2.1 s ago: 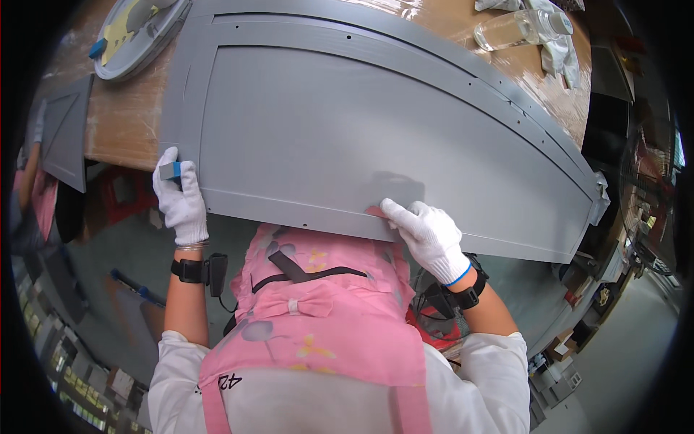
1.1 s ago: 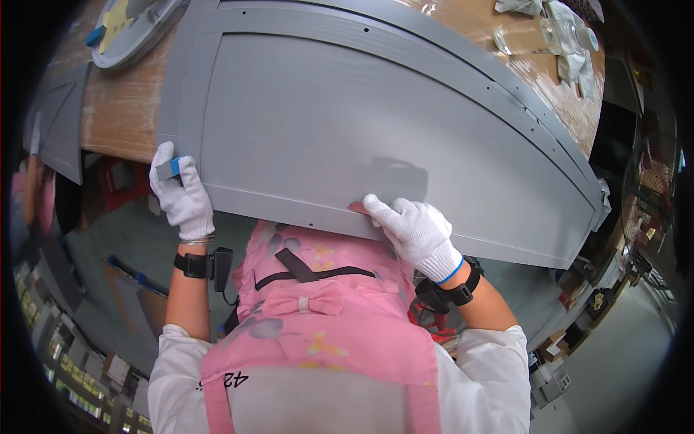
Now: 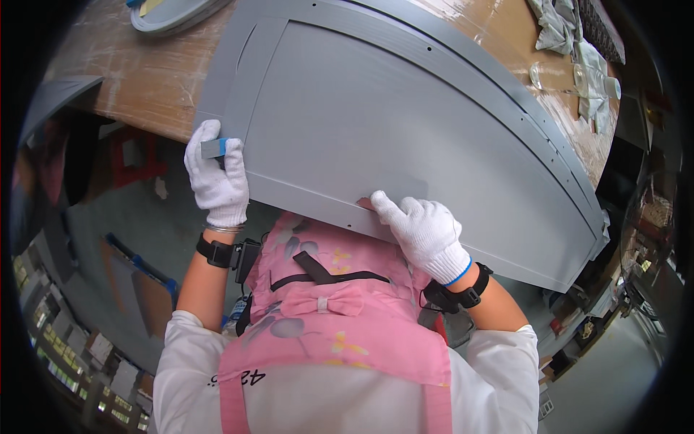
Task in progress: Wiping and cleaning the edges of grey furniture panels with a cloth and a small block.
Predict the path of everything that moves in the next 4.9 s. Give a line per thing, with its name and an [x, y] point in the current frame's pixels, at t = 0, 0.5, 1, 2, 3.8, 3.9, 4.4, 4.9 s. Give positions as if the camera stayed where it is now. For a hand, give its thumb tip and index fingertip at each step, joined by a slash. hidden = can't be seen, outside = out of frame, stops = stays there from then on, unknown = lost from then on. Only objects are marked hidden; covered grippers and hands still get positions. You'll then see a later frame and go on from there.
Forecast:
thin metal scraper blade: [368, 203] [361, 201] [304, 179] [286, 178] [284, 150] [303, 158] [338, 171] [335, 180]
left hand: [239, 140]/[214, 124] [237, 141]/[215, 124] [244, 140]/[218, 123] [249, 144]/[222, 123] [232, 160]/[226, 128] [231, 162]/[227, 129] unknown
right hand: [399, 223]/[374, 193] [388, 220]/[367, 191] [341, 199]/[317, 170] [325, 194]/[301, 163] [312, 170]/[291, 148] [330, 172]/[309, 150] [363, 185]/[347, 163] [363, 197]/[343, 174]

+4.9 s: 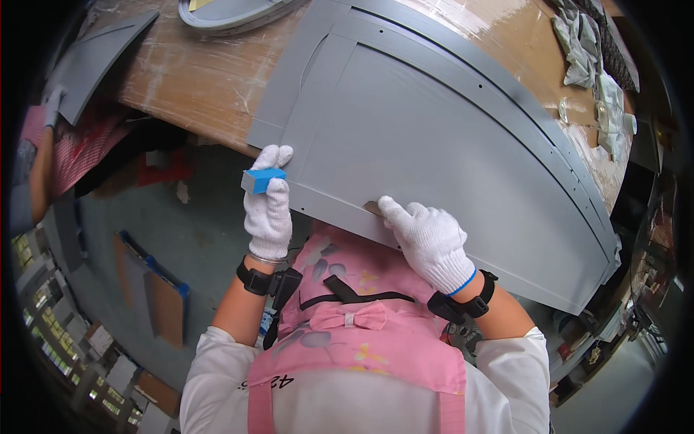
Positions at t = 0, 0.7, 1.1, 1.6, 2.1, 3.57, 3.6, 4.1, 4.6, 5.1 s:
small blue block with grey tip: hidden [262, 181] [258, 180] [255, 177] hidden [244, 176] stops
thin metal scraper blade: [374, 207] [378, 209] [402, 205] [400, 219] [419, 231] [448, 244] [454, 247] [453, 247] [452, 248] [464, 249]
right hand: [400, 226]/[381, 202] [403, 224]/[385, 202] [425, 224]/[411, 199] [423, 236]/[408, 217] [438, 248]/[420, 223] [466, 258]/[454, 237] [470, 259]/[458, 239] [469, 263]/[458, 238] [467, 263]/[456, 237] [474, 260]/[467, 238]

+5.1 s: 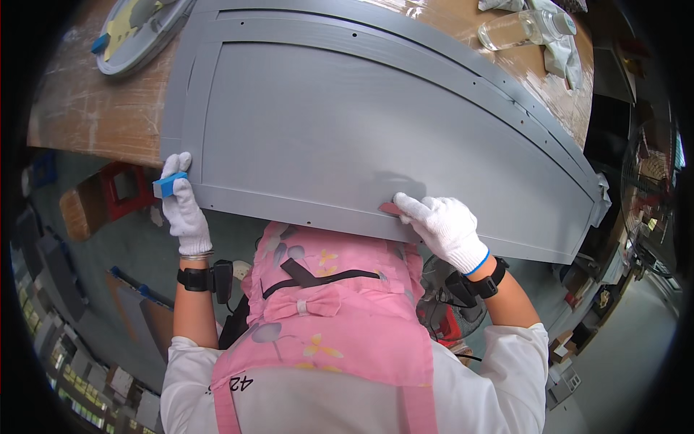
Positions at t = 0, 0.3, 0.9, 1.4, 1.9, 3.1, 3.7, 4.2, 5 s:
small blue block with grey tip: [169, 186] [171, 188] [227, 192] [245, 175] [218, 154] [139, 42] [140, 25] [138, 21] [145, 30]
thin metal scraper blade: [390, 208] [310, 207] [350, 200] [419, 34] outside stops
left hand: [179, 179]/[171, 157] [185, 186]/[176, 160] [239, 200]/[239, 164] [269, 181]/[253, 151] [243, 163]/[213, 126] [130, 129]/[129, 117] [125, 134]/[126, 121] stops
right hand: [413, 220]/[397, 197] [345, 214]/[333, 188] [366, 215]/[357, 189] [431, 58]/[426, 38] [340, 42]/[334, 39] [138, 30]/[147, 17] [146, 20]/[137, 12] [143, 13]/[134, 9] [146, 20]/[146, 28]

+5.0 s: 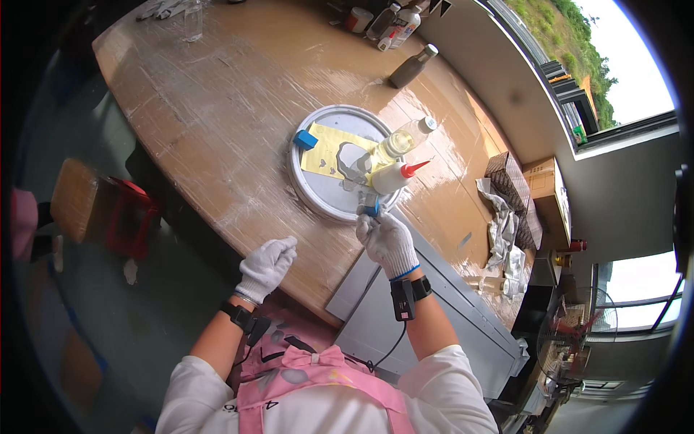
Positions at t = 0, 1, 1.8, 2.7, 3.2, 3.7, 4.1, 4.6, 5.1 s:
small blue block with grey tip: [370, 209] [442, 364] [414, 357] [414, 358] [427, 365] [431, 363] [426, 363] [432, 366] [443, 370]
left hand: [290, 252]/[291, 241] [333, 338]/[324, 322] [359, 359]/[352, 354] [358, 354]/[349, 354] [364, 360]/[357, 357] [378, 371]/[372, 366] [371, 373]/[365, 367] [373, 372]/[367, 367] [380, 372]/[374, 366]
right hand: [380, 208]/[367, 204] [451, 362]/[446, 352] [415, 358]/[420, 345] [416, 360]/[419, 347] [429, 367]/[431, 356] [432, 366]/[434, 354] [426, 366]/[429, 355] [435, 367]/[437, 357] [445, 371]/[448, 363]

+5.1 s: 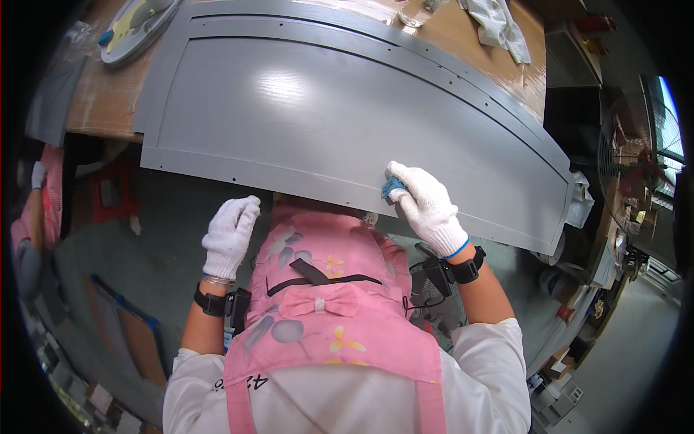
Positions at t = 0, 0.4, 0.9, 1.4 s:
small blue block with grey tip: [393, 189] [426, 198] [452, 205] [471, 213]
left hand: [253, 207]/[253, 202] [265, 206]/[265, 202] [275, 206]/[273, 202] [286, 207]/[282, 204]
right hand: [402, 192]/[397, 171] [433, 201]/[431, 179] [457, 209]/[456, 188] [478, 215]/[477, 197]

